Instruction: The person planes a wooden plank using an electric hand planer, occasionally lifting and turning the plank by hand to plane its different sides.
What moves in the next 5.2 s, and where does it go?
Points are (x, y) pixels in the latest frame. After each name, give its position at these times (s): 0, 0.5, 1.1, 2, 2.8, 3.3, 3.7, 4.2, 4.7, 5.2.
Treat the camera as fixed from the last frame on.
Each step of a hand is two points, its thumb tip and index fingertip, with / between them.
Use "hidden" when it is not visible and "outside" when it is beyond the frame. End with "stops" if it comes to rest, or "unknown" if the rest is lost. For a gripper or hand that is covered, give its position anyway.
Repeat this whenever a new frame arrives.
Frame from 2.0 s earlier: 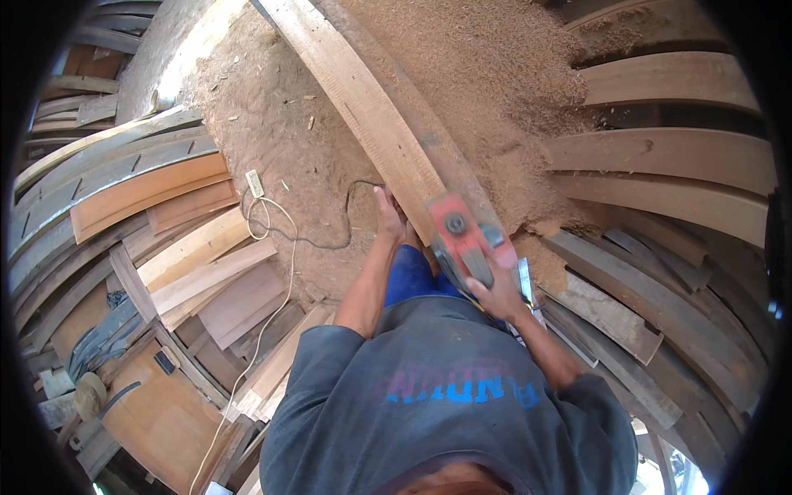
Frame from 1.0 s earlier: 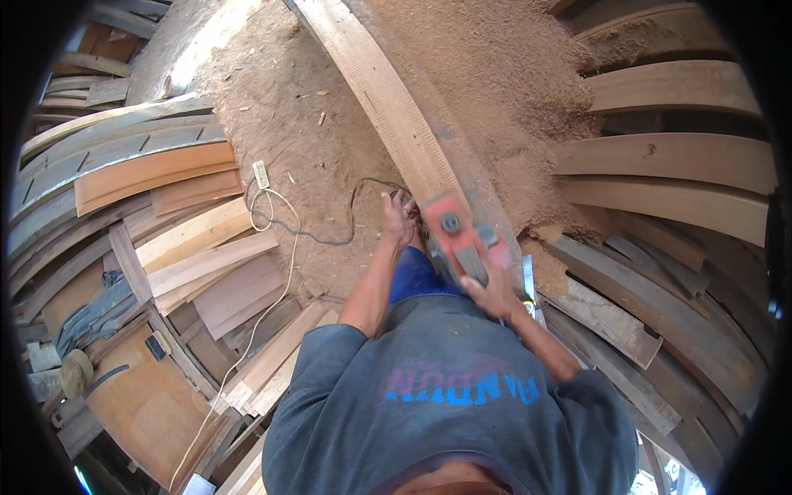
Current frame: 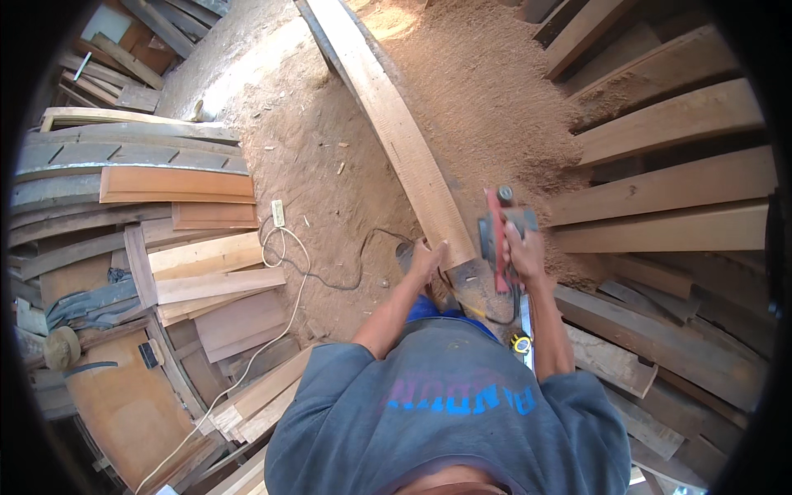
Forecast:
red and grey electric hand planer: (505, 238) (512, 282) (499, 270) (495, 266) stops
long pale wooden plank: (396, 130) (393, 125) (387, 101) (293, 68) (359, 26) outside outside (332, 40) (282, 58) (351, 93)
left hand: (441, 239)/(434, 237) (433, 251)/(420, 244) (450, 258)/(416, 240) (218, 209)/(242, 120) (316, 168)/(359, 82) (442, 63)/outside (443, 59)/outside (285, 198)/(315, 100) (202, 210)/(230, 125) (303, 233)/(355, 180)
right hand: (506, 223)/(501, 226) (512, 275)/(509, 270) (493, 277)/(498, 279) stops

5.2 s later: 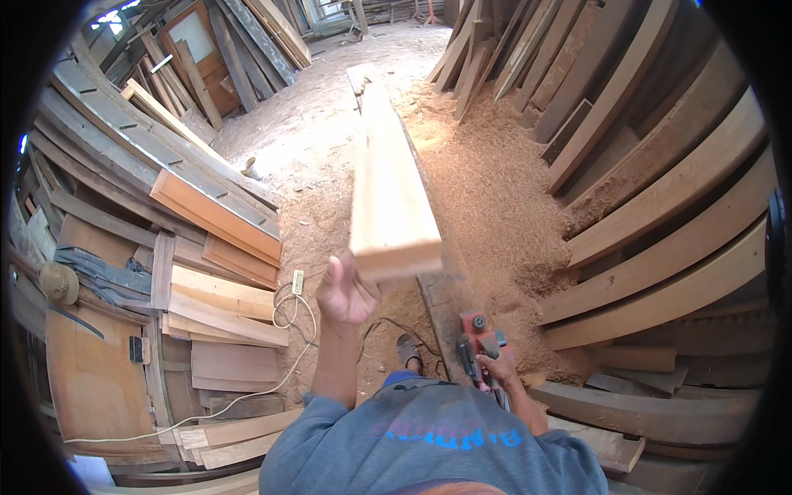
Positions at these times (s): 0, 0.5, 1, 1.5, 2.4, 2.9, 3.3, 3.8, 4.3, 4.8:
red and grey electric hand planer: (481, 345) (501, 335) (453, 306) (413, 230) (454, 291) (437, 255) (405, 159) (396, 138) (439, 273) (402, 156)
long pale wooden plank: (389, 179) (413, 212) (407, 206) stops
black planer power cord with yellow tape: (384, 321) (384, 321) (412, 359) (374, 300) (396, 360) (356, 326) (388, 285) stops
left hand: (341, 259)/(380, 236) (435, 347)/(432, 342) (412, 382)/(412, 377) (369, 331)/(366, 324) (384, 339)/(382, 338) (331, 262)/(327, 261) (413, 253)/(406, 255) (417, 255)/(403, 251) (411, 305)/(428, 304) (415, 267)/(410, 264)
right hand: (479, 356)/(482, 359) (494, 334)/(496, 334) (453, 304)/(450, 310) (408, 222)/(416, 231) (450, 300)/(451, 299) (433, 257)/(436, 271) (402, 145)/(407, 161) (395, 124)/(395, 134) (435, 281)/(438, 283) (397, 145)/(402, 159)

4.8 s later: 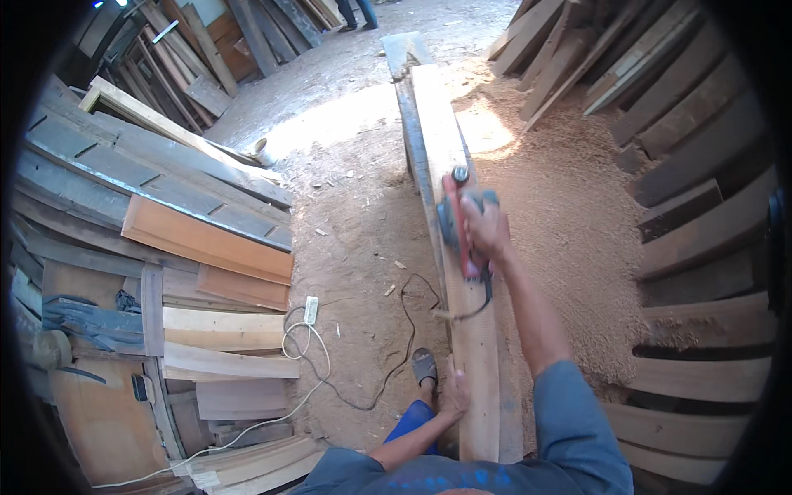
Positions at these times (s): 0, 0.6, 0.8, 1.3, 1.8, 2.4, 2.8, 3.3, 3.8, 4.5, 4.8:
red and grey electric hand planer: (467, 220) (482, 261) (490, 389) (485, 314) (454, 145) (478, 365) (467, 293) (448, 153) (497, 368) (479, 272) (453, 155)
left hand: (457, 370)/(450, 356) (450, 364)/(452, 351) (442, 383)/(457, 371) (434, 354)/(454, 344) (457, 366)/(447, 351) (424, 359)/(445, 358) (419, 366)/(430, 365) (461, 371)/(450, 359) (435, 370)/(458, 368) (426, 345)/(436, 337) (458, 350)/(443, 340)
right hand: (462, 202)/(466, 224) (480, 252)/(479, 265) (488, 404)/(492, 396) (485, 314)/(484, 316) (449, 117)/(453, 136) (471, 384)/(474, 373) (465, 299)/(475, 283) (440, 128)/(447, 147) (488, 380)/(490, 370) (472, 264)/(475, 271) (452, 124)/(455, 146)

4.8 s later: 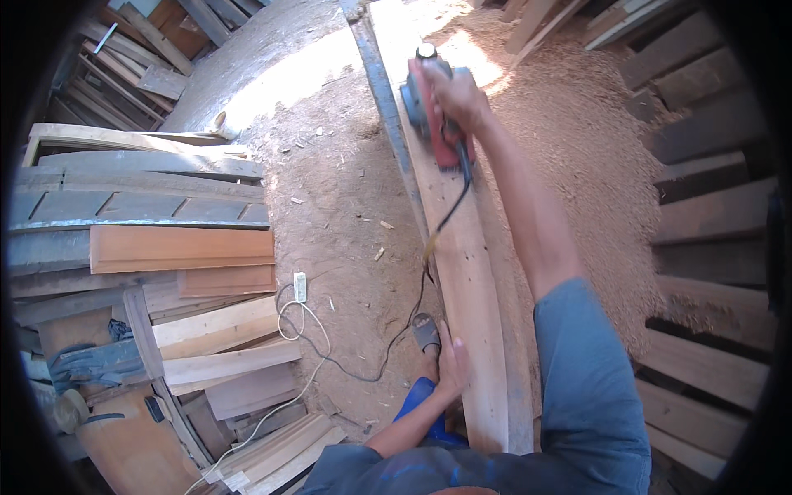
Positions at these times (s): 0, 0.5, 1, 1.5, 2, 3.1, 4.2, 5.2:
red and grey electric hand planer: (436, 108) (445, 122) (484, 419) (440, 218) (476, 398) (468, 317) (474, 336) (466, 368)
black planer power cord with yellow tape: (423, 278) (423, 278) (423, 278) (414, 310) (463, 393) (426, 318) (454, 382) (471, 425)
left hand: (460, 338)/(443, 322) (461, 336)/(445, 318) (409, 357)/(428, 352) (381, 340)/(394, 334) (467, 411)/(471, 399) (428, 366)/(439, 360) (439, 397)/(458, 389) (464, 452)/(473, 445)
right hand: (430, 67)/(438, 95) (437, 85)/(445, 112) (473, 442)/(477, 426) (445, 195)/(448, 203) (472, 416)/(474, 406) (461, 304)/(464, 315) (466, 319)/(472, 330) (463, 365)/(465, 373)

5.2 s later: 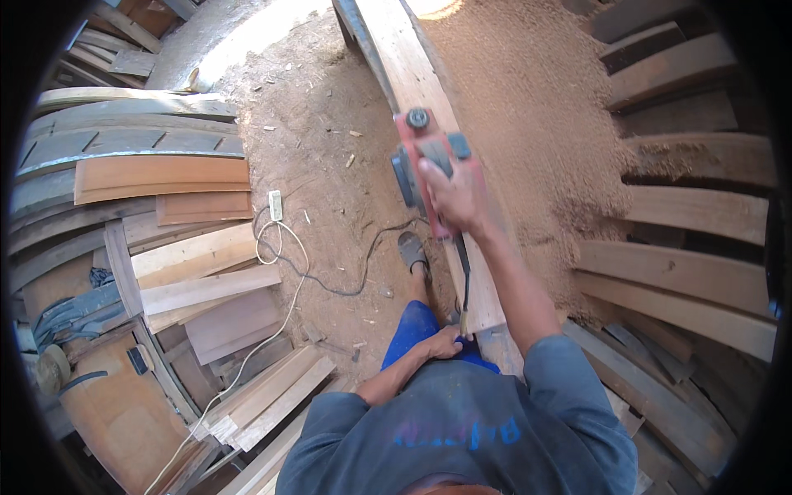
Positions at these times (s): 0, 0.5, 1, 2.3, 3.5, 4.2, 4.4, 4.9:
red and grey electric hand planer: (433, 171) (373, 20) (439, 143) (425, 99) (412, 65) (433, 93) (487, 235) (468, 181)
black planer power cord with yellow tape: (460, 316) (409, 203) (417, 224) (417, 224) (438, 280) (374, 251) stops
left hand: (458, 344)/(467, 336) (411, 266)/(410, 263) (394, 219)/(397, 211) (421, 234)/(433, 222) (451, 340)/(454, 336) (390, 195)/(391, 188) (409, 174)/(429, 166) (400, 183)/(415, 166)
right hand: (428, 162)/(434, 183) outside/(374, 12) (432, 125)/(441, 142) (423, 65)/(429, 93) (402, 32)/(412, 62) (423, 66)/(437, 89) (486, 257)/(484, 242) (461, 181)/(460, 179)

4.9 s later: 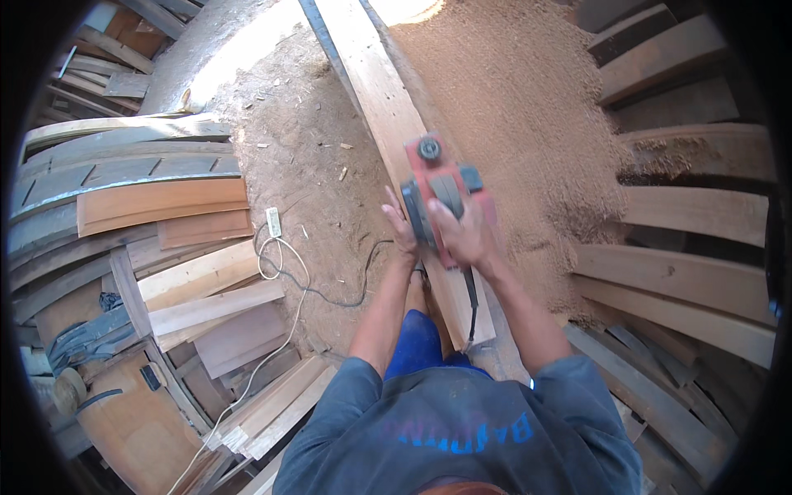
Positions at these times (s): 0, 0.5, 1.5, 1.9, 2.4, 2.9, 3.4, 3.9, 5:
red and grey electric hand planer: (443, 202) (377, 41) (499, 348) (455, 205) (477, 351) (443, 211) (485, 312) (529, 345) (510, 324)
long pale wooden plank: (397, 124) (397, 124) (397, 124) (397, 124) (397, 124) (397, 124) (397, 124) (411, 193) (390, 215)
left hand: (382, 202)/(400, 181) (400, 214)/(410, 195) (414, 262)/(437, 250) (421, 274)/(441, 264) (415, 292)/(441, 288) (426, 294)/(448, 291) (424, 290)/(447, 290) (442, 316)/(435, 299) (426, 329)/(390, 309)
right hand: (433, 205)/(437, 199) (354, 15)/(368, 38) (490, 379)/(494, 356) (445, 190)/(440, 183) (477, 379)/(479, 351) (433, 200)/(450, 181) (483, 330)/(485, 307) (523, 352)/(521, 356) (504, 333)/(508, 345)

